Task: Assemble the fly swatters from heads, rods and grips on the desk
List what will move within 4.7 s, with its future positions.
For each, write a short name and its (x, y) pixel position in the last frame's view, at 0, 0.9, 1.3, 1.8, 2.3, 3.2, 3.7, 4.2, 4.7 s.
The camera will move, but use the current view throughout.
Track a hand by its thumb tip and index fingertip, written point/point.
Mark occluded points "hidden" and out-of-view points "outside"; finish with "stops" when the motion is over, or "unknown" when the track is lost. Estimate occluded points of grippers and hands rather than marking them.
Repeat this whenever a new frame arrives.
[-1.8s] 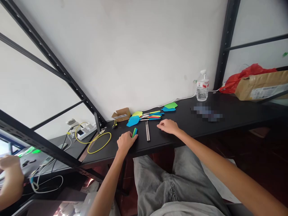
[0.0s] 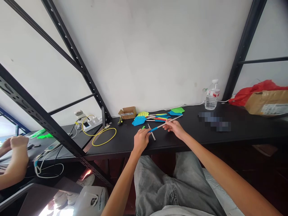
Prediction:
blue grip: (153, 130) (149, 130) (150, 132) (150, 131) (148, 131) (146, 130) (142, 131) (143, 132) (145, 133)
metal rod: (168, 122) (161, 125) (161, 127) (160, 127) (157, 125) (155, 124) (153, 125) (156, 128) (157, 129)
blue swatter head: (176, 113) (176, 113) (176, 113) (176, 113) (175, 114) (183, 118) (175, 126) stops
left hand: (150, 132)/(152, 130) (148, 132)/(149, 130) (151, 132)/(151, 131) (151, 132)/(152, 131) (148, 131)/(149, 130) (147, 130)/(148, 128) (144, 132)/(144, 130) (145, 134)/(146, 130) (146, 134)/(148, 131)
right hand: (166, 122)/(165, 124) (170, 120)/(169, 121) (167, 124)/(166, 126) (166, 124)/(165, 126) (178, 119)/(178, 119) (189, 113)/(192, 108) (177, 122)/(176, 115) (178, 121)/(176, 118) (177, 121)/(175, 118)

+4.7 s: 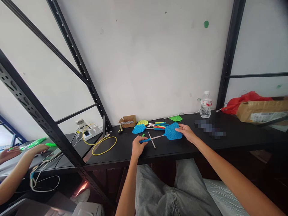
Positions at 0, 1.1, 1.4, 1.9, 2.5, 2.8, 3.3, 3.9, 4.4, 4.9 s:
blue grip: (145, 140) (145, 140) (145, 140) (145, 140) (146, 140) (146, 140) (146, 140) (148, 140) (141, 133) (166, 125)
metal rod: (157, 137) (157, 136) (158, 135) (158, 135) (158, 136) (158, 136) (158, 137) (159, 136) (143, 124) (154, 125)
blue swatter head: (173, 131) (174, 130) (174, 130) (174, 130) (174, 130) (174, 131) (173, 132) (174, 131) (146, 112) (146, 125)
left hand: (146, 142)/(148, 139) (148, 141)/(148, 138) (148, 141)/(149, 138) (148, 140)/(149, 138) (148, 141)/(149, 138) (148, 141)/(149, 138) (148, 141)/(150, 139) (149, 140)/(150, 139) (140, 132)/(140, 130) (159, 123)/(157, 122)

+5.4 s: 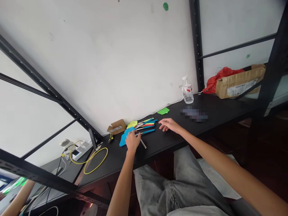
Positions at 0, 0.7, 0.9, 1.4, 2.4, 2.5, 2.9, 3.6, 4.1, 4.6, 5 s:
metal rod: (143, 143) (142, 142) (140, 138) (141, 138) (153, 136) (154, 135) (153, 134) stops
left hand: (140, 133)/(137, 131) (143, 138)/(139, 137) (140, 141)/(140, 140) (138, 142)/(139, 142) (153, 141)/(150, 134) (151, 142)/(148, 135) (151, 142)/(147, 145) (150, 142)/(147, 142) (149, 142)/(147, 140) (148, 141)/(148, 139) (146, 140)/(146, 139)
right hand: (160, 121)/(159, 124) (160, 122)/(159, 125) (160, 122)/(159, 125) (159, 131)/(158, 133) (159, 129)/(160, 130) (160, 126)/(161, 128) (160, 125)/(162, 126) (160, 128)/(161, 129) (159, 128)/(162, 131) (159, 128)/(163, 133) (160, 127)/(160, 128)

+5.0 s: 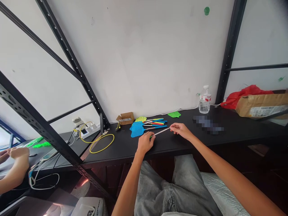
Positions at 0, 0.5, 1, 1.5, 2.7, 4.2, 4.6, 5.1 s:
green swatter head: (174, 114) (174, 114) (174, 114) (174, 114) (176, 125) (174, 128) stops
right hand: (171, 128)/(170, 128) (170, 129)/(170, 132) (170, 132)/(169, 133) (169, 133)/(169, 136) (171, 125)/(174, 120) (175, 121)/(176, 121) stops

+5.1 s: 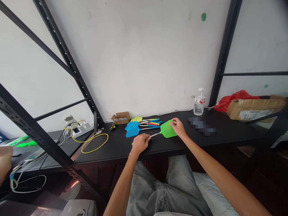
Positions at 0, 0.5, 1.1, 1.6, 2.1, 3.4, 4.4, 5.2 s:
blue swatter head: (133, 130) (133, 130) (133, 130) (133, 130) (133, 130) (125, 133) (126, 130) (123, 129)
metal rod: (155, 135) (154, 135) (133, 132) (132, 133) (130, 135) (132, 135) (131, 136) (125, 133)
green swatter head: (168, 129) (167, 129) (134, 121) (130, 126) (119, 133) (125, 129) (128, 127) (125, 126)
yellow-green fly swatter: (144, 120) (144, 120) (144, 120) (144, 120) (144, 120) (149, 133) (149, 132) (158, 125)
bunch of colourful fly swatters: (144, 124) (144, 124) (143, 125) (141, 127) (136, 130) (138, 132) (138, 133) (132, 131)
left hand: (150, 137)/(151, 137) (150, 137)/(151, 138) (134, 139)/(135, 131) (142, 139)/(138, 133) (146, 139)/(142, 133) (155, 145)/(150, 137) (150, 145)/(146, 134) (136, 144)/(138, 137)
right hand: (170, 122)/(171, 121) (168, 122)/(166, 122) (151, 121)/(151, 117) (150, 131)/(152, 127) (143, 129)/(143, 126) (149, 138)/(145, 134) (149, 135)/(152, 135) (159, 128)/(162, 131)

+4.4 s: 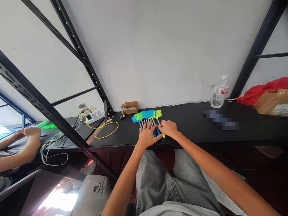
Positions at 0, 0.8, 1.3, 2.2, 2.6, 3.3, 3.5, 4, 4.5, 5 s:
metal rod: (141, 125) (135, 122) stops
yellow-green fly swatter: (159, 122) (170, 116) (172, 114) (169, 114) (170, 114) (171, 114) (172, 114) (176, 115) stops
bunch of colourful fly swatters: (148, 122) (141, 120) stops
left hand: (161, 136)/(156, 124) (146, 134)/(148, 127) (166, 123)/(163, 123) (166, 121)/(163, 123) (164, 122)/(162, 124) (161, 123)/(158, 125) (160, 124)/(157, 126) stops
right hand: (159, 126)/(162, 126) (171, 119)/(174, 122) (169, 114)/(166, 117) (169, 111)/(169, 113) (170, 110)/(169, 112) (175, 109)/(174, 110) (176, 108)/(177, 110) (187, 106)/(187, 108) (188, 106)/(186, 106) (187, 107)/(185, 106)

